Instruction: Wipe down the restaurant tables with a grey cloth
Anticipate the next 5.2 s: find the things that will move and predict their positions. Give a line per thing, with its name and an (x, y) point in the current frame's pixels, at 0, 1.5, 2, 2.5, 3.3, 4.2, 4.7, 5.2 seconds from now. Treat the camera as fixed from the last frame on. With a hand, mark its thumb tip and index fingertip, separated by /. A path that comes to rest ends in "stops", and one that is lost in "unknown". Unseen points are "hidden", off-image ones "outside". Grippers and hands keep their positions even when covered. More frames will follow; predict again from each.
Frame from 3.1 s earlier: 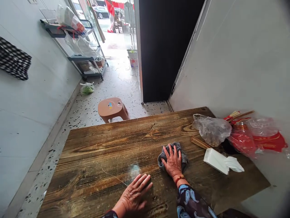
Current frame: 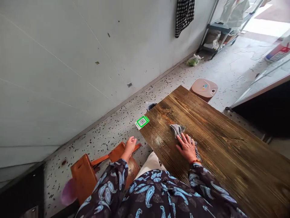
grey cloth: (180, 133) (154, 135) (170, 103) (158, 124) (195, 97) (171, 107) (164, 103) (156, 103)
left hand: (135, 139)/(135, 137) (142, 115)/(141, 116) stops
right hand: (179, 144)/(179, 136) (156, 139)/(152, 133) (169, 104)/(169, 100) (158, 130)/(156, 125) (196, 97)/(197, 93) (171, 104)/(171, 99) (150, 101)/(154, 104) (158, 100)/(159, 103)

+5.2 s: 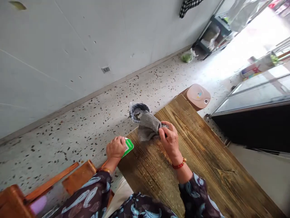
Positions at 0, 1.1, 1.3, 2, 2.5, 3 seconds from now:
grey cloth: (150, 127) (223, 171) (236, 179) (184, 103) (148, 157) (158, 148)

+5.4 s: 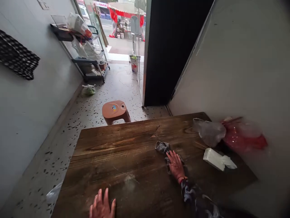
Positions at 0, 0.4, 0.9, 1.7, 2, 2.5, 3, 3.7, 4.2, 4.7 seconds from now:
grey cloth: (166, 152) (179, 131) (180, 121) (130, 192) (125, 198) outside (126, 199) (121, 140) (122, 148) outside
right hand: (170, 163)/(166, 154) (179, 135)/(178, 130) (176, 120)/(177, 117) (132, 189)/(128, 190) (139, 184)/(137, 180) outside (128, 202)/(132, 183) (120, 145)/(121, 137) (120, 152)/(121, 143) outside

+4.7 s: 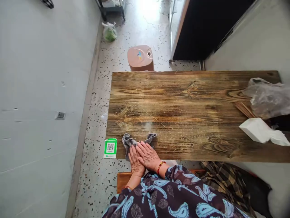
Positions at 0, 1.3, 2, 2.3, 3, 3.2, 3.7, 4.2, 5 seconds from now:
grey cloth: (137, 144) (221, 97) (190, 126) (175, 134) (237, 134) (235, 129) hidden hidden (184, 147)
left hand: (141, 156)/(137, 146) (225, 104)/(229, 97) (185, 137)/(190, 128) (171, 146)/(175, 136) (231, 141)/(242, 134) (227, 141)/(240, 134) unknown
right hand: (139, 159)/(137, 147) (224, 103)/(228, 97) (186, 135)/(191, 126) (173, 148)/(178, 136) (233, 139)/(240, 132) (229, 139)/(238, 132) unknown

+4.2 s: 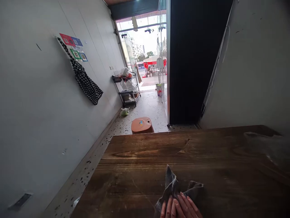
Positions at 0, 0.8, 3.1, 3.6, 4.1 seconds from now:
grey cloth: hidden outside outside outside (190, 212)

